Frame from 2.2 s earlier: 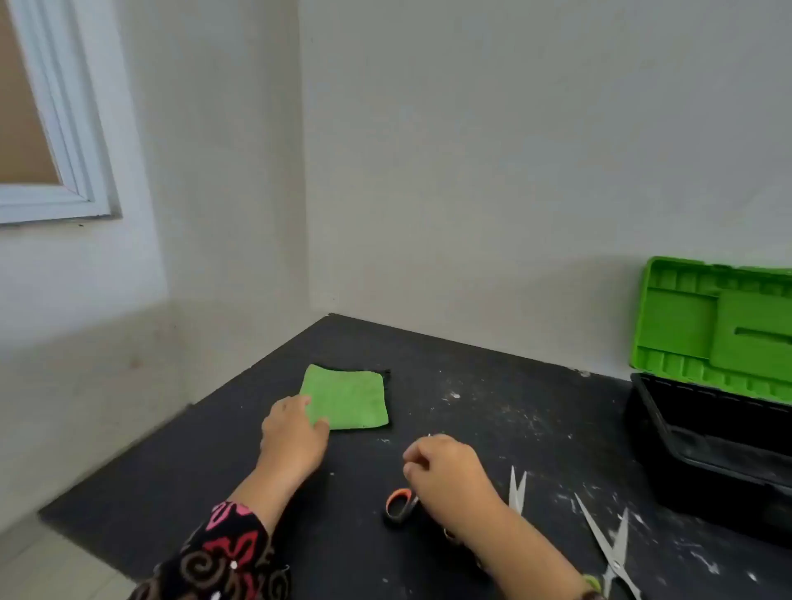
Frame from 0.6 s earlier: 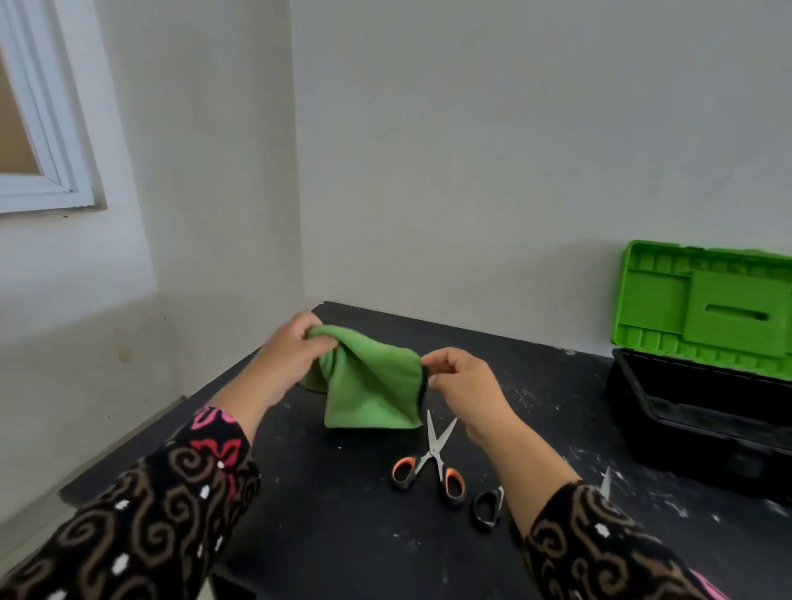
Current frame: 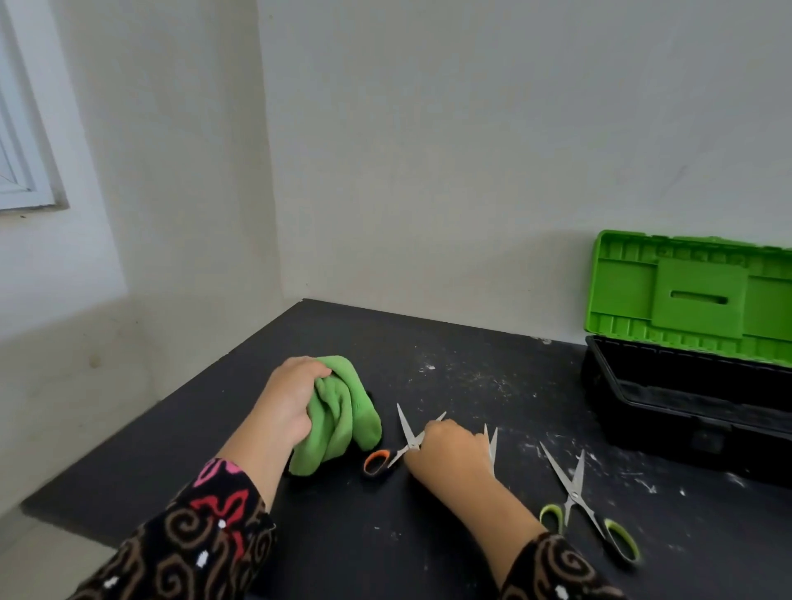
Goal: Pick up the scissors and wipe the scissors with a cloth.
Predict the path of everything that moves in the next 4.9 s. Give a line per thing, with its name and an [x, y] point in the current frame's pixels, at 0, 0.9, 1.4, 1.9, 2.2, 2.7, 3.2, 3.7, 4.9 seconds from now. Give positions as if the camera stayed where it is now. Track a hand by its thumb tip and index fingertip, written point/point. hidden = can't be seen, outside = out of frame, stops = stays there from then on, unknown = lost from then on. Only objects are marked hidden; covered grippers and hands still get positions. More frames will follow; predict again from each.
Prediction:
green cloth with black trim: [337, 414] [392, 419] [400, 440] [393, 438] [393, 440] [393, 430] [349, 425] stops
orange and black handled scissors: [413, 444] [426, 364] [436, 382] [426, 374] [431, 371] [457, 379] [440, 385] [437, 390] [433, 393]
left hand: [329, 374]/[326, 362] [386, 375]/[392, 376] [428, 419]/[416, 395] [414, 405]/[402, 385] [416, 405]/[404, 386] [394, 376]/[386, 378] [428, 393]/[429, 374] [419, 390]/[422, 386] [415, 391]/[415, 388]
right hand: [421, 445]/[428, 446] [431, 390]/[430, 395] [437, 394]/[440, 393] [442, 408]/[441, 401] [467, 377]/[465, 376] [463, 377]/[453, 375] [443, 388]/[434, 386] [440, 394]/[431, 388] [435, 395]/[427, 389]

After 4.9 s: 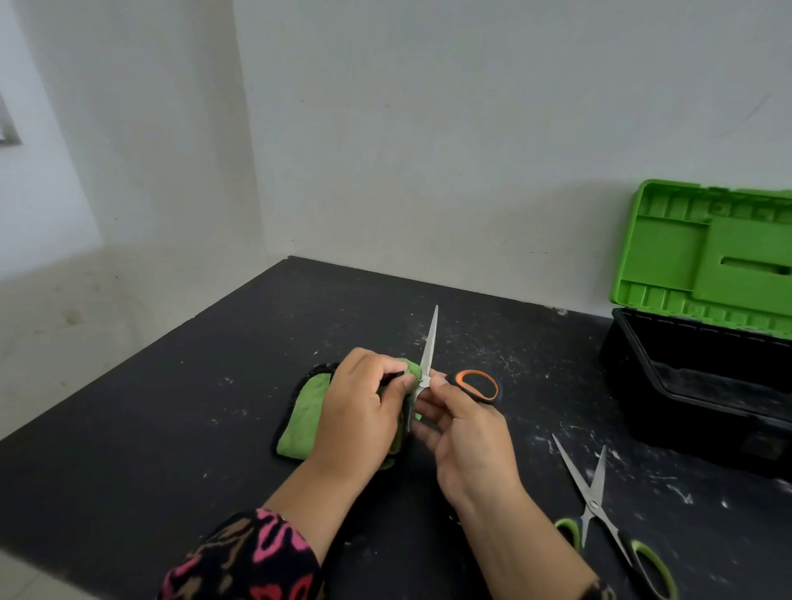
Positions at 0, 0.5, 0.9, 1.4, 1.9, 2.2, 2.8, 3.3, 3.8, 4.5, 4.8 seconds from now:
green cloth with black trim: [312, 414] [376, 429] [367, 424] [307, 414] [357, 402] [320, 414] [324, 409] [321, 410] [315, 411] [307, 422] [378, 437]
orange and black handled scissors: [424, 380] [425, 380] [423, 383] [435, 379] [445, 381] [438, 387] [434, 388] [434, 387] [435, 384] [423, 402] [419, 405]
left hand: [404, 373]/[404, 371] [382, 362]/[380, 362] [355, 353]/[359, 356] [406, 371]/[407, 368] [316, 334]/[314, 329] [425, 389]/[423, 356] [435, 389]/[433, 391] [419, 382]/[415, 387] [416, 378]/[416, 368] [402, 369]/[398, 370] [367, 353]/[367, 358]
right hand: [428, 380]/[418, 373] [432, 379]/[420, 374] [433, 380]/[418, 375] [442, 373]/[430, 368] [451, 374]/[444, 373] [440, 377]/[428, 378] [437, 381]/[426, 394] [440, 379]/[430, 392] [441, 372]/[445, 396] [435, 373]/[422, 401] [432, 373]/[418, 399]

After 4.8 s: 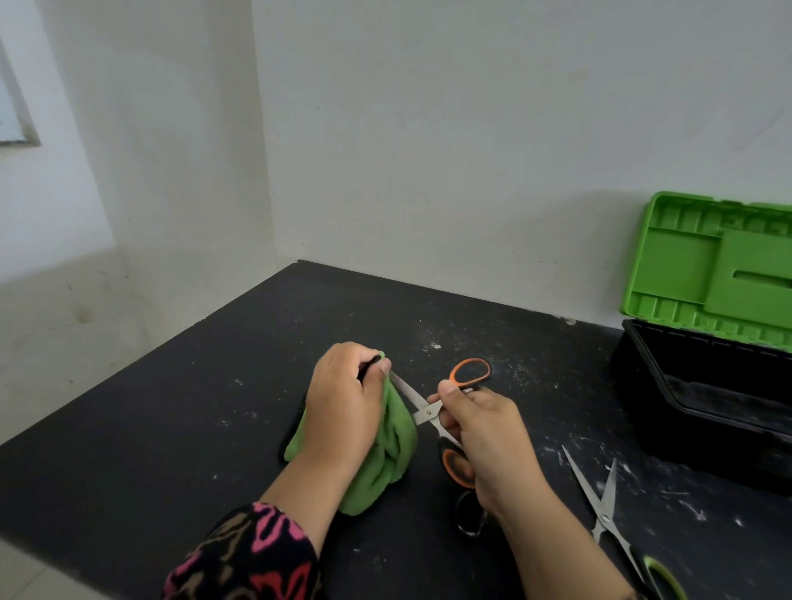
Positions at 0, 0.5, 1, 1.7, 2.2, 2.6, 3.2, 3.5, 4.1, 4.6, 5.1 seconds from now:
green cloth with black trim: [387, 443] [340, 431] [337, 430] [337, 433] [342, 433] [404, 439] [401, 447] [407, 453] [388, 446] [337, 435] [339, 434]
orange and black handled scissors: [429, 412] [452, 396] [451, 390] [456, 388] [459, 385] [454, 395] [428, 395] [430, 394] [423, 399] [452, 383] [471, 380]
left hand: [378, 359]/[378, 364] [444, 398]/[448, 376] [443, 403]/[446, 387] [437, 388]/[442, 373] [453, 398]/[457, 392] [394, 357]/[395, 356] [401, 359]/[403, 359] [421, 372]/[411, 370] [383, 349]/[377, 358] [442, 394]/[444, 387] [447, 404]/[447, 394]
right hand: [443, 381]/[429, 406] [459, 376]/[444, 398] [468, 374]/[449, 393] [465, 369]/[443, 382] [465, 371]/[443, 386] [454, 382]/[440, 377] [428, 394]/[418, 388] [429, 393]/[419, 389] [425, 396]/[418, 394] [450, 397]/[442, 390] [471, 381]/[468, 377]

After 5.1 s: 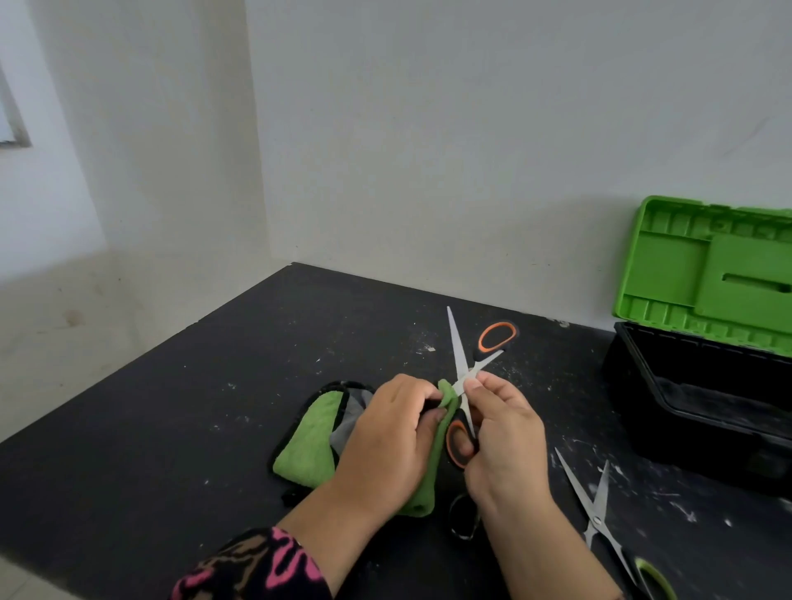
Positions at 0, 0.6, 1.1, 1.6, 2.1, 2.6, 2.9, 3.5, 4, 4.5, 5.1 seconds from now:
green cloth with black trim: [332, 438] [402, 460] [385, 444] [377, 461] [377, 465] [376, 450] [380, 456] [380, 460] [378, 473] [371, 461] [389, 462]
orange and black handled scissors: [464, 384] [466, 387] [437, 371] [409, 383] [401, 379] [384, 363] [396, 366] [404, 368] [388, 362] [331, 365] [380, 394]
left hand: [440, 407]/[440, 397] [416, 403]/[419, 398] [376, 371]/[381, 372] [398, 376]/[405, 374] [398, 383]/[399, 375] [375, 366]/[373, 358] [387, 373]/[389, 366] [395, 381]/[396, 370] [401, 370]/[406, 393] [333, 371]/[336, 387] [384, 404]/[366, 423]
right hand: [464, 384]/[461, 380] [479, 363]/[480, 381] [438, 384]/[442, 379] [413, 400]/[401, 401] [419, 404]/[401, 402] [422, 391]/[428, 364] [424, 398]/[439, 370] [443, 377]/[437, 370] [428, 381]/[422, 370] [397, 409]/[394, 387] [390, 397]/[385, 377]

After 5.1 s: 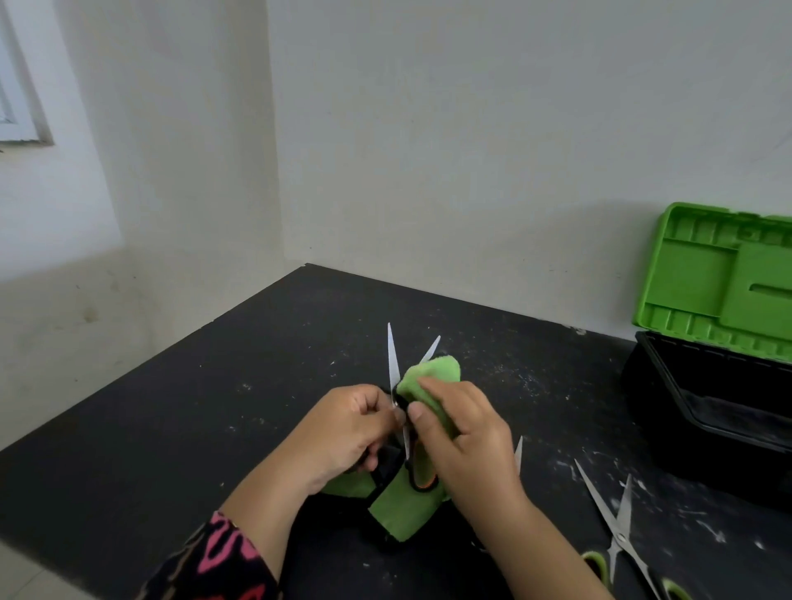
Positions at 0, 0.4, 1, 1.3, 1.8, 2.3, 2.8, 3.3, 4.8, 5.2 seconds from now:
green cloth with black trim: [408, 470] [408, 475] [418, 465] [407, 474] [430, 465] [417, 476] [452, 451] [424, 471] [457, 452] [410, 466]
orange and black handled scissors: [398, 400] [408, 416] [415, 419] [398, 401] [405, 410] [408, 410] [423, 427] [413, 415] [411, 414] [389, 396]
left hand: [402, 410]/[385, 429] [416, 420]/[395, 441] [415, 425]/[403, 442] [399, 407]/[393, 426] [401, 404]/[404, 434] [406, 413]/[409, 442] [420, 418]/[419, 454] [407, 408]/[410, 440] [405, 406]/[408, 440] [385, 392]/[395, 420]
right hand: [410, 404]/[405, 383] [420, 408]/[415, 397] [453, 385]/[447, 381] [421, 433]/[414, 398] [462, 395]/[458, 380] [417, 418]/[411, 415] [493, 372]/[485, 368] [431, 401]/[421, 401] [503, 371]/[494, 368] [426, 437]/[418, 407]

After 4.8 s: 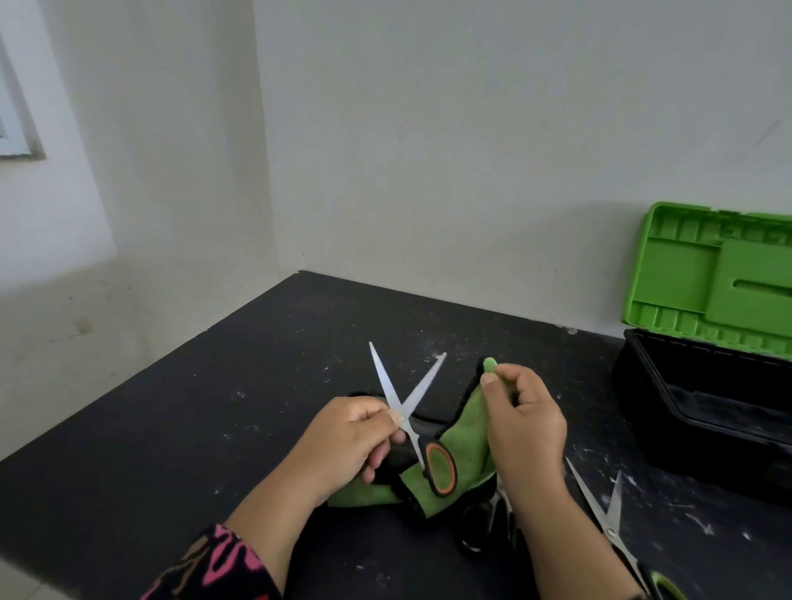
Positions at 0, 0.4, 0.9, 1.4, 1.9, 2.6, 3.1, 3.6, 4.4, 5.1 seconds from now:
green cloth with black trim: [448, 453] [401, 468] [409, 472] [414, 474] [410, 475] [432, 468] [403, 458] [401, 462] [408, 466] [412, 467]
orange and black handled scissors: [402, 417] [380, 400] [402, 423] [404, 423] [398, 424] [415, 433] [354, 382] [390, 391] [397, 395] [392, 358]
left hand: [396, 409]/[399, 443] [376, 396]/[386, 424] [396, 406]/[399, 451] [396, 408]/[398, 448] [395, 408]/[399, 445] [405, 420]/[412, 455] [345, 379]/[373, 398] [379, 393]/[385, 425] [388, 392]/[402, 416] [392, 381]/[400, 374]
right hand: [491, 372]/[482, 369] [417, 439]/[409, 409] [421, 417]/[404, 408] [434, 416]/[411, 412] [427, 426]/[404, 421] [459, 382]/[450, 372] [431, 395]/[422, 384] [405, 418]/[387, 416] [426, 395]/[419, 388] [427, 401]/[420, 390]

